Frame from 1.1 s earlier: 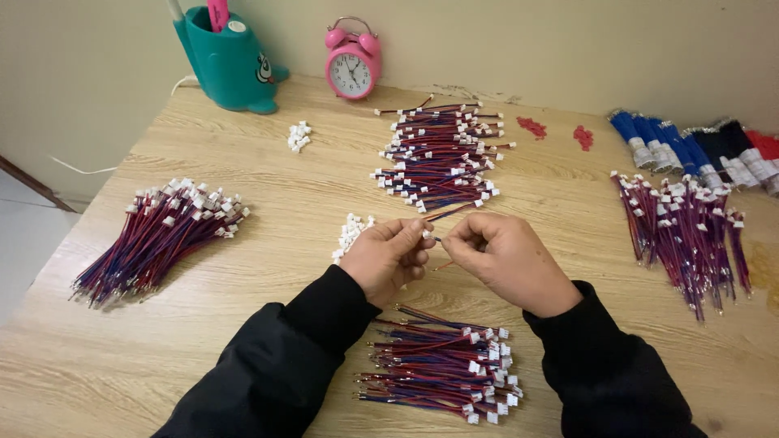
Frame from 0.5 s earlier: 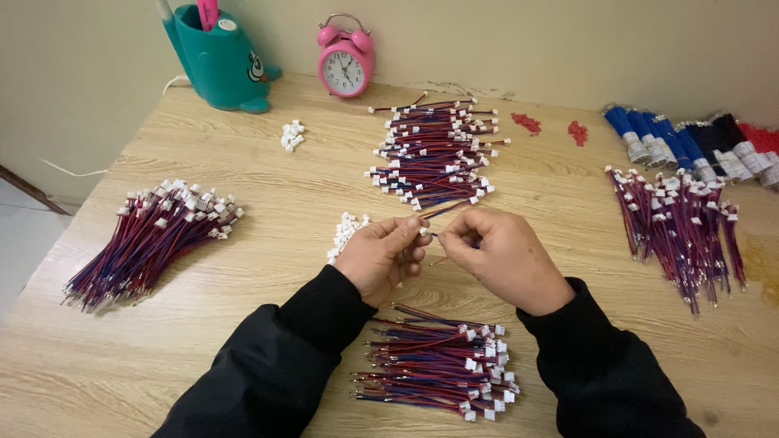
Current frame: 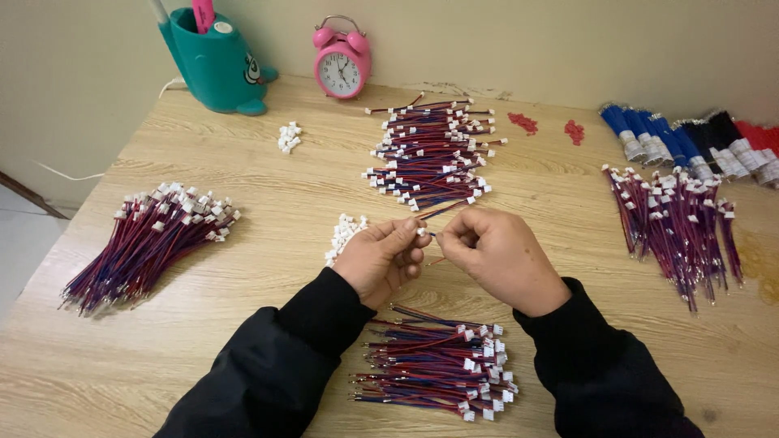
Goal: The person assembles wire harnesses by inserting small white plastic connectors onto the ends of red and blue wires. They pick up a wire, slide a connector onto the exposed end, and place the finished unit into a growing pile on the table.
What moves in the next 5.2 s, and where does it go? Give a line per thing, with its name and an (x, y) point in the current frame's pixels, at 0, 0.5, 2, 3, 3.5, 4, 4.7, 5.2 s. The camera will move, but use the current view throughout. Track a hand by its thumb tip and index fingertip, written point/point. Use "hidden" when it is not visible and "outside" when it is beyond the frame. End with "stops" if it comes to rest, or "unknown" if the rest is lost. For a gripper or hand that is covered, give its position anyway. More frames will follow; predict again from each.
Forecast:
red and blue wire harness: (436, 236) (437, 236) (437, 235) (436, 238) (435, 226) (439, 221) stops
left hand: (415, 221)/(425, 226) (415, 219)/(424, 225) (420, 226)/(424, 223) (425, 229)/(426, 229) (413, 223)/(414, 215) stops
right hand: (441, 241)/(446, 246) (440, 241)/(445, 246) (442, 237)/(444, 241) (434, 236)/(433, 239) (430, 241)/(428, 238) (436, 234)/(436, 234) (438, 231)/(441, 237) (432, 230)/(431, 232)

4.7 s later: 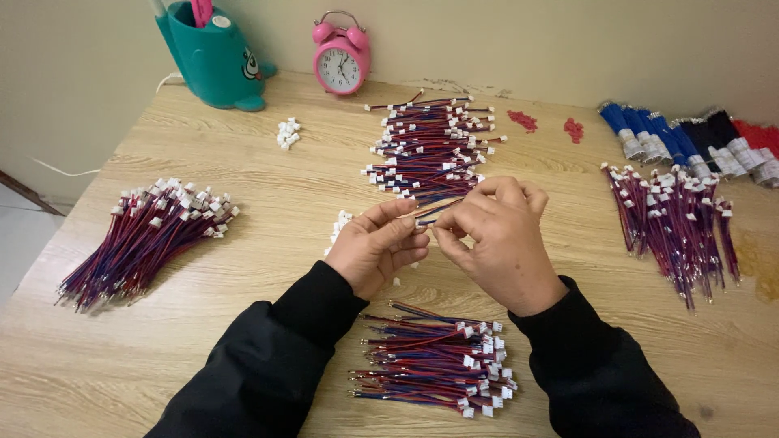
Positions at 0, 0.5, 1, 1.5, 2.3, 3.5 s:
small white plastic connector: (417, 223) (421, 224) (399, 227) (397, 211) stops
red and blue wire harness: hidden hidden hidden hidden (433, 320) (473, 247)
left hand: (414, 223)/(414, 207) (417, 222)/(416, 208) (400, 211)/(404, 200) (413, 263)/(412, 254) (391, 259)/(391, 247) (460, 255)/(467, 243)
right hand: (439, 228)/(442, 233) (432, 227)/(432, 228) (441, 238)/(435, 232) (460, 234)/(450, 222) (455, 339)/(458, 326) (473, 256)/(473, 247)

